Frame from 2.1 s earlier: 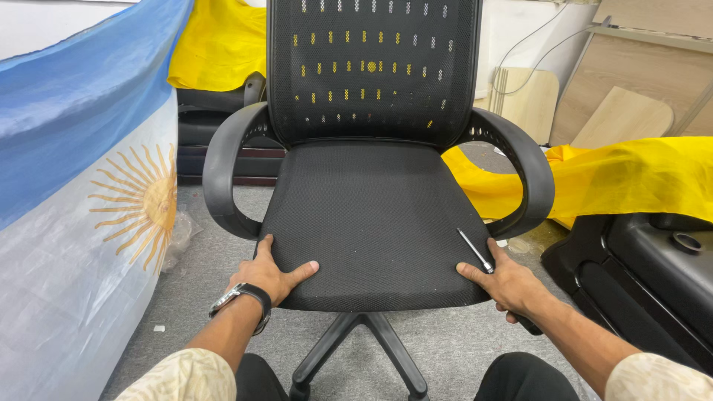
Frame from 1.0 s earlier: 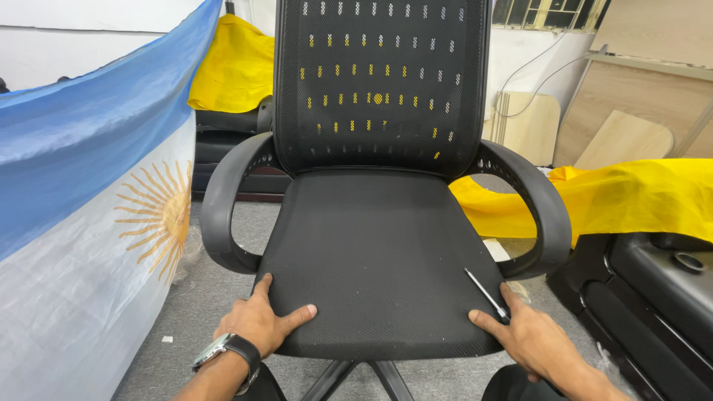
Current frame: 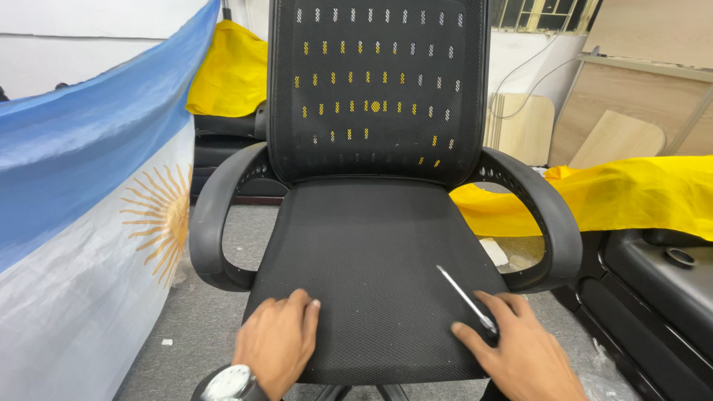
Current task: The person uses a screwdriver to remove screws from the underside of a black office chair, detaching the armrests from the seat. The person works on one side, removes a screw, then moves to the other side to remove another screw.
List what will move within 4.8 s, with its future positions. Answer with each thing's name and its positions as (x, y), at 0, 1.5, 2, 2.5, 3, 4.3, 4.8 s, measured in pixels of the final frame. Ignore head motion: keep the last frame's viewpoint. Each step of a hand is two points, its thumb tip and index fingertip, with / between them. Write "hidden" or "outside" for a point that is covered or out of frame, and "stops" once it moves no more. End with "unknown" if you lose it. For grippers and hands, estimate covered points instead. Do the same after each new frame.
black office chair: (370, 229) (360, 208) (358, 199) (370, 212) (370, 212) (370, 219) (374, 210)
black-handled screwdriver: (490, 329) (444, 295) (458, 314) (479, 372) (541, 332) (521, 232) (546, 225)
left hand: (316, 303)/(303, 311) (354, 327)/(327, 263) (342, 299)/(336, 286) (345, 378)/(341, 373) (263, 313)/(260, 309) (295, 319)/(290, 319) (289, 317)/(285, 319)
right hand: (460, 330)/(484, 299) (414, 320)/(434, 264) (439, 327)/(448, 298) (463, 385)/(468, 390) (521, 335)/(523, 336) (493, 235)/(508, 209) (510, 232)/(525, 212)

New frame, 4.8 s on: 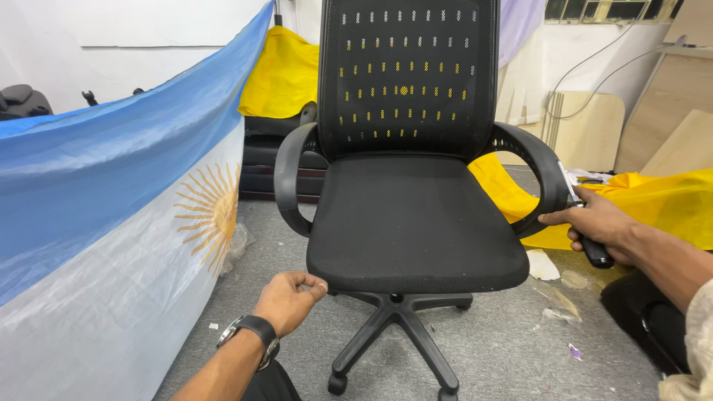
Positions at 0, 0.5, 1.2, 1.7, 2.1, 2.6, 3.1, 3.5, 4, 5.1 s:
black office chair: (405, 195) (411, 192) (427, 187) (426, 197) (399, 202) (405, 210) (412, 210) (397, 209) (383, 205) (384, 207)
black-handled screwdriver: (583, 216) (549, 244) (521, 282) (593, 292) (591, 302) (602, 292) (603, 310) (618, 305) (548, 223) (543, 328)
left hand: (324, 288)/(320, 291) (359, 272)/(358, 273) (397, 242)/(375, 204) (397, 225)/(379, 207) (278, 176)/(287, 165) (369, 255)/(343, 235) (388, 278)/(377, 238) (318, 248)/(313, 223) (407, 267)/(408, 257) (372, 262)/(332, 208)
right hand: (543, 221)/(561, 204) (509, 248)/(529, 237) (480, 285)/(484, 276) (551, 292)/(554, 284) (553, 298)/(554, 291) (564, 285)/(565, 282) (570, 307)/(569, 300) (582, 298)/(581, 293) (540, 184)/(530, 206) (494, 310)/(497, 307)

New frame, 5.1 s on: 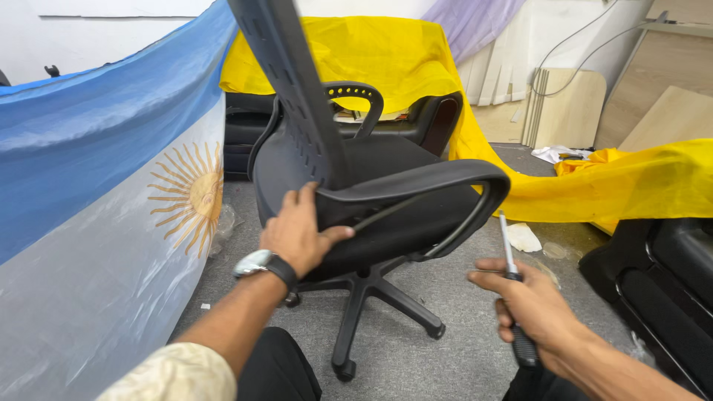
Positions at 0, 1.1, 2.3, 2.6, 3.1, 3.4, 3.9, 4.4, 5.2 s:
black office chair: (362, 178) (359, 182) (373, 202) (380, 185) (450, 159) (442, 156) (442, 158) (461, 162) (422, 186)
black-handled screwdriver: (516, 287) (532, 294) (549, 335) (559, 340) (623, 350) (582, 335) (510, 161) (556, 185) (570, 213)
left hand: (351, 233)/(309, 180) (435, 254)/(397, 203) (348, 262)/(327, 278) (489, 269)/(443, 264) (479, 217)/(463, 205) (432, 167)/(417, 178) (358, 251)/(351, 252) (390, 227)/(382, 227) (370, 284)/(363, 282)
right hand: (470, 273)/(474, 271) (498, 278)/(505, 275) (512, 317)/(519, 310) (527, 319)/(537, 312) (586, 323)/(593, 317) (545, 307)/(549, 308) (479, 135)/(505, 151) (519, 161)/(533, 172) (525, 181)/(535, 199)

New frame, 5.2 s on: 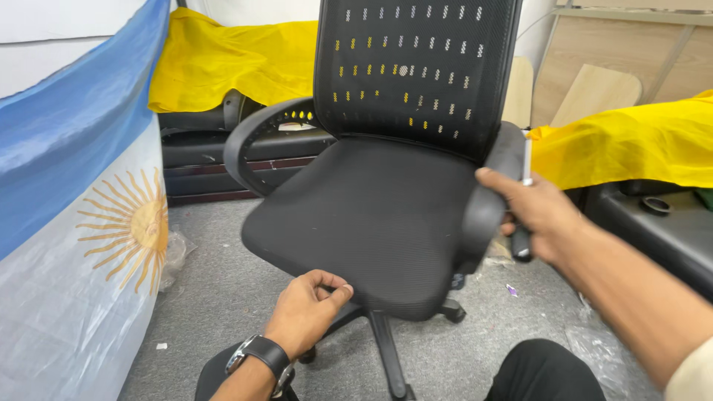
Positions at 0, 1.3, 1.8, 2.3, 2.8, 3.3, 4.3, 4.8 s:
black office chair: (388, 189) (356, 191) (342, 216) (356, 209) (374, 207) (395, 207) (394, 205) (389, 210)
black-handled screwdriver: (525, 198) (520, 299) (504, 295) (497, 152) (518, 178) (553, 220) (568, 228) (432, 323)
left hand: (349, 294)/(342, 293) (317, 197)/(352, 221) (362, 276)/(305, 278) (369, 255)/(300, 268) (335, 255)/(298, 246) (310, 247)/(280, 243) (250, 216)/(267, 232) (280, 260)/(278, 235)
right hand: (481, 173)/(493, 189) (487, 277)/(486, 289) (470, 276)/(471, 286) (461, 160)/(484, 146) (485, 187)/(501, 190) (510, 221)/(537, 219) (547, 226)/(553, 222) (430, 313)/(420, 316)

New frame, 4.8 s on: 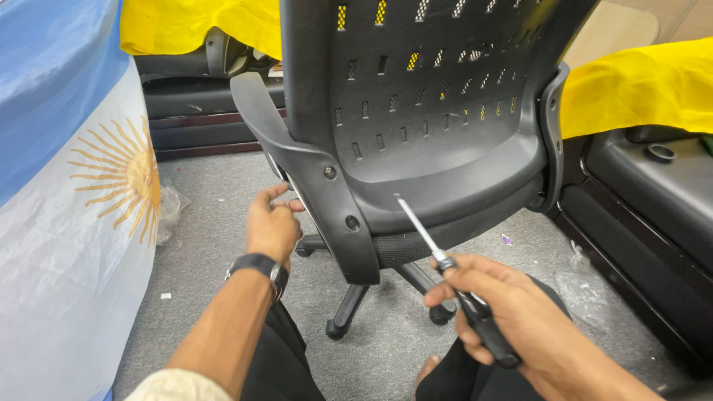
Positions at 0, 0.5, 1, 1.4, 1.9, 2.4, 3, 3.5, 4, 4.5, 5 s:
black office chair: (407, 162) (406, 167) (402, 168) (405, 169) (403, 169) (399, 166) (389, 169) (399, 169) stops
black-handled screwdriver: (455, 278) (383, 259) (377, 247) (381, 241) (382, 233) (385, 233) (389, 234) (390, 232) (384, 235) stops
left hand: (288, 212)/(284, 186) (257, 137)/(276, 144) (280, 138)/(287, 155) (276, 139)/(296, 154) (283, 138)/(302, 158) (275, 169)/(286, 172) (314, 142)/(325, 143) (290, 198)/(298, 204) (310, 229)/(316, 214) (313, 234)/(322, 208) (264, 154)/(284, 148)
right hand: (455, 268)/(441, 271) (389, 252)/(370, 279) (382, 231)/(367, 257) (397, 233)/(367, 249) (374, 224)/(371, 239) (398, 226)/(393, 264) (405, 235)/(394, 259) (401, 231)/(385, 255) (399, 236)/(378, 234) (400, 236)/(382, 230) (399, 229)/(378, 257)

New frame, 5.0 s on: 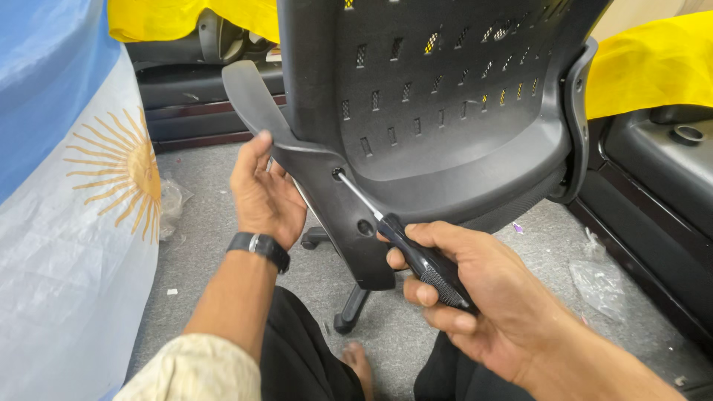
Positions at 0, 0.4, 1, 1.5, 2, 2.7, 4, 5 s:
black-handled screwdriver: (399, 237) (380, 235) (386, 218) (384, 232) (393, 216) (390, 226) (385, 223) (385, 222)
left hand: (264, 143)/(284, 136) (265, 128)/(291, 137) (268, 118)/(302, 137) (271, 119)/(306, 134) (277, 123)/(308, 137) (276, 122)/(298, 134) (278, 120)/(307, 138) (281, 119)/(304, 135)
right hand: (416, 225)/(393, 256) (386, 225)/(371, 260) (375, 220)/(390, 196) (416, 229)/(382, 249) (395, 209)/(398, 221) (408, 212)/(383, 233) (402, 207)/(382, 230) (394, 217)/(396, 249)

